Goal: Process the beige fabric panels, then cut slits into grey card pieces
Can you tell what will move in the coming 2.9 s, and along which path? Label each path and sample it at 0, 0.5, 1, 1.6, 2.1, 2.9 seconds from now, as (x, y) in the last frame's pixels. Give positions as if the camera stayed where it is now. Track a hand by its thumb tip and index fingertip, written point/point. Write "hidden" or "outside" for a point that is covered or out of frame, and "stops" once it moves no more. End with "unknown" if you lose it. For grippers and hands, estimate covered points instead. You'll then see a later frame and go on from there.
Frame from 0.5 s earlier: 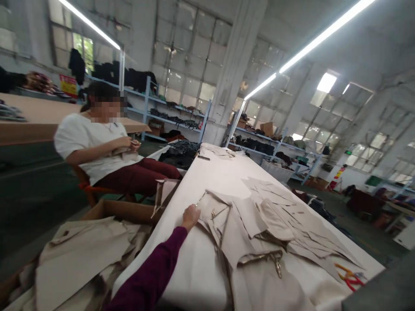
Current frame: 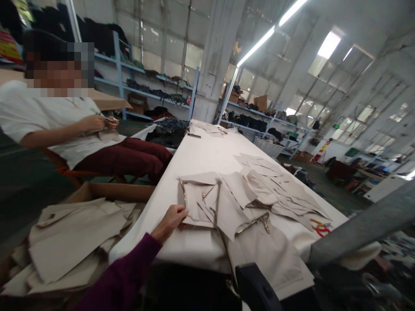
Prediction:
black handheld trimmer with hose: hidden (215, 282) (214, 255) (193, 234) (185, 232) (216, 250)
beige fabric panel with flap and gold zipper: (200, 200) (191, 213) (186, 217) (182, 209) (176, 203) (182, 221)
left hand: (192, 209)/(185, 216) (187, 238)/(178, 250) (184, 245)/(181, 256) (168, 206)/(169, 213) (167, 212)/(169, 218) (161, 231)/(166, 230)

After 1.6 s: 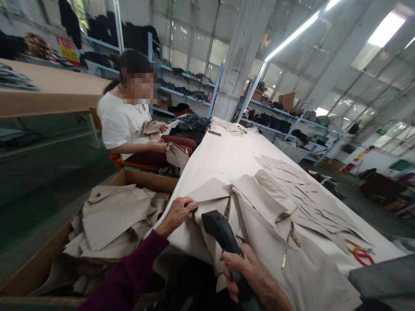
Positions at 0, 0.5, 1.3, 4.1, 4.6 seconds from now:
black handheld trimmer with hose: (224, 237) (216, 233) (250, 259) hidden (266, 294)
beige fabric panel with flap and gold zipper: (209, 207) (204, 201) (209, 220) (240, 216) (237, 210)
left hand: (196, 203)/(196, 210) (196, 209)/(197, 215) (191, 227)/(194, 227) (226, 252)/(237, 233) (228, 254)/(238, 235)
right hand: (224, 253)/(225, 258) (215, 244)/(217, 250) (256, 285)/(253, 292) unknown

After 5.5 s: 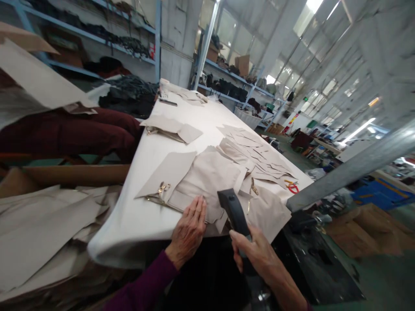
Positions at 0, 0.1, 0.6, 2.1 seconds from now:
black handheld trimmer with hose: (236, 216) (236, 215) (207, 216) (194, 209)
beige fabric panel with flap and gold zipper: (198, 183) (199, 181) (206, 181) (211, 187)
left hand: (200, 221)/(206, 204) (197, 221)/(204, 203) (162, 194)/(164, 192) (164, 199)/(166, 195)
right hand: (229, 234)/(234, 246) (232, 233)/(236, 247) (208, 236)/(210, 239) (197, 217)/(199, 224)

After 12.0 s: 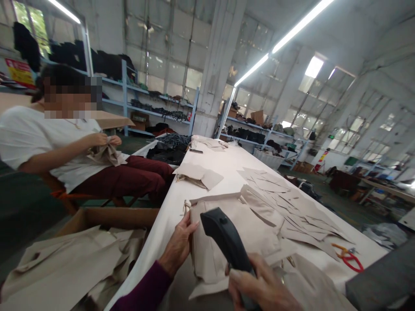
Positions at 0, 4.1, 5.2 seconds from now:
beige fabric panel with flap and gold zipper: (224, 238) outside hidden
left hand: (201, 221)/(199, 204) outside unknown

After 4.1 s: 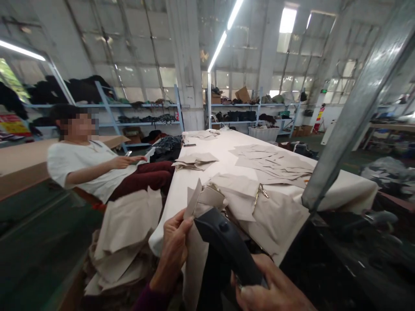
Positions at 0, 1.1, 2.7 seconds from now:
black handheld trimmer with hose: (226, 243) outside (244, 290)
beige fabric panel with flap and gold zipper: (198, 238) outside outside
left hand: (197, 216)/(198, 208) (176, 273)/(179, 257) (220, 265)/(222, 274)
right hand: (243, 291)/(237, 281) outside outside

